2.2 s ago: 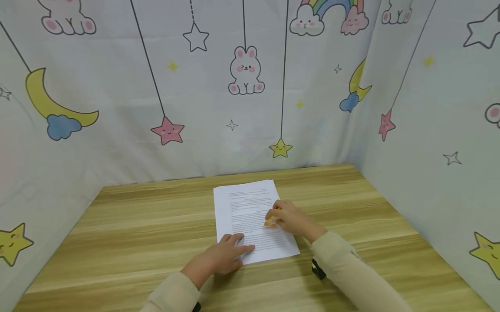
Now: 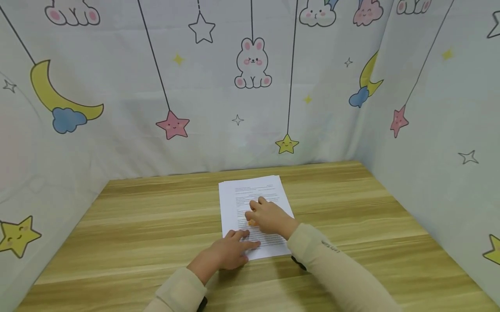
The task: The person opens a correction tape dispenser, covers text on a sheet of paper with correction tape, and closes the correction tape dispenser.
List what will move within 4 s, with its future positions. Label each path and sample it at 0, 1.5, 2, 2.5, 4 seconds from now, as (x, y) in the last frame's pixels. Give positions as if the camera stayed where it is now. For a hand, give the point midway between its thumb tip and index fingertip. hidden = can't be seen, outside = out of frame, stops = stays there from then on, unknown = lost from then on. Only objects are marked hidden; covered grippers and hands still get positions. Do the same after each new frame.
orange correction tape dispenser: (253, 222) (269, 221) (273, 220) (276, 220) (278, 222)
right hand: (249, 220) (264, 218) (267, 217) (272, 214) (273, 216)

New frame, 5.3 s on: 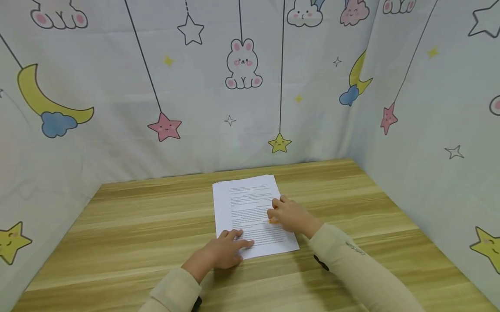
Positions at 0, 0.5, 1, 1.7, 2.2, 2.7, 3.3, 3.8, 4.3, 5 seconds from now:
orange correction tape dispenser: (274, 220) (282, 219) (284, 219) (293, 217) (279, 216) (263, 211) (262, 207) (247, 216) (243, 219) (237, 222)
right hand: (269, 217) (276, 217) (279, 217) (286, 213) (275, 213) (261, 206) (260, 205) (242, 213) (237, 216) (230, 220)

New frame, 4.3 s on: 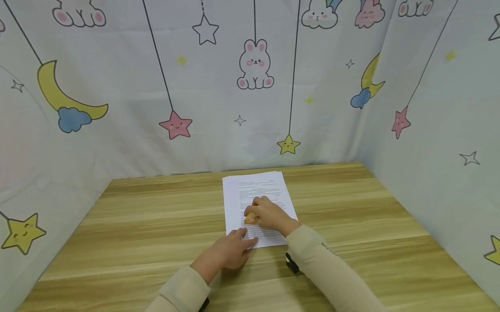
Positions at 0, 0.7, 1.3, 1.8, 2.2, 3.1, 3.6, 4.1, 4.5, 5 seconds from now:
orange correction tape dispenser: (252, 218) (246, 222) (252, 222) (258, 210) (272, 203) (285, 218) (282, 220) (280, 221) (283, 221) (285, 220)
right hand: (246, 216) (239, 219) (246, 220) (254, 208) (267, 202) (280, 215) (275, 216) (273, 219) (276, 218) (279, 217)

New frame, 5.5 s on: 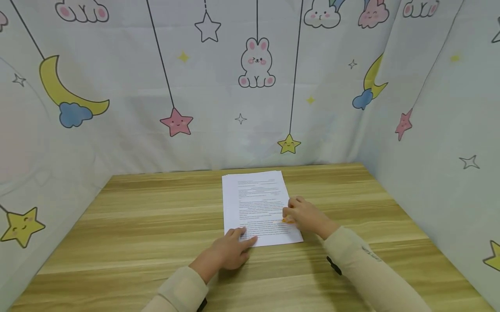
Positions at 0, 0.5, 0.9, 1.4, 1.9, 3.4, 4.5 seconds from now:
orange correction tape dispenser: (288, 219) (293, 219) (294, 219) (299, 217) (291, 216) (247, 224) (247, 227)
left hand: (249, 245) (249, 245) (249, 245) (249, 245) (248, 243) (256, 255) (256, 256)
right hand: (282, 217) (287, 216) (287, 217) (294, 212) (289, 211) (242, 221) (243, 226)

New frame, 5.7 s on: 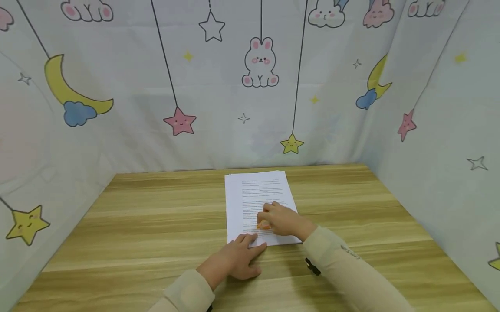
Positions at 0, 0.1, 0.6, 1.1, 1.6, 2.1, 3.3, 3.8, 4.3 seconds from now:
orange correction tape dispenser: (264, 225) (266, 219) (284, 216) (283, 225) (275, 225) (271, 226) (272, 226) (279, 226) (283, 225)
right hand: (261, 219) (264, 215) (280, 213) (279, 220) (271, 221) (267, 221) (268, 223) (273, 222) (280, 219)

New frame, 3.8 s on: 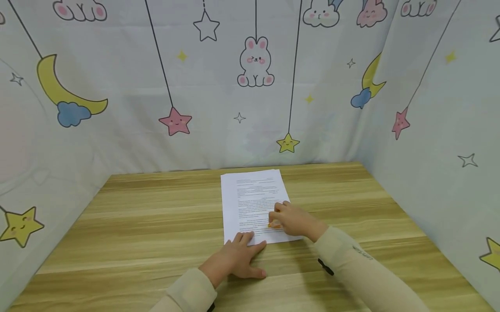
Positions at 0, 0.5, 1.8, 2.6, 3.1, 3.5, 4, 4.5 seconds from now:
orange correction tape dispenser: (275, 224) (279, 224) (282, 225) (282, 227) (287, 226) (294, 224) (299, 221) (286, 220)
right hand: (270, 220) (277, 218) (278, 221) (277, 223) (284, 222) (291, 221) (296, 217) (283, 217)

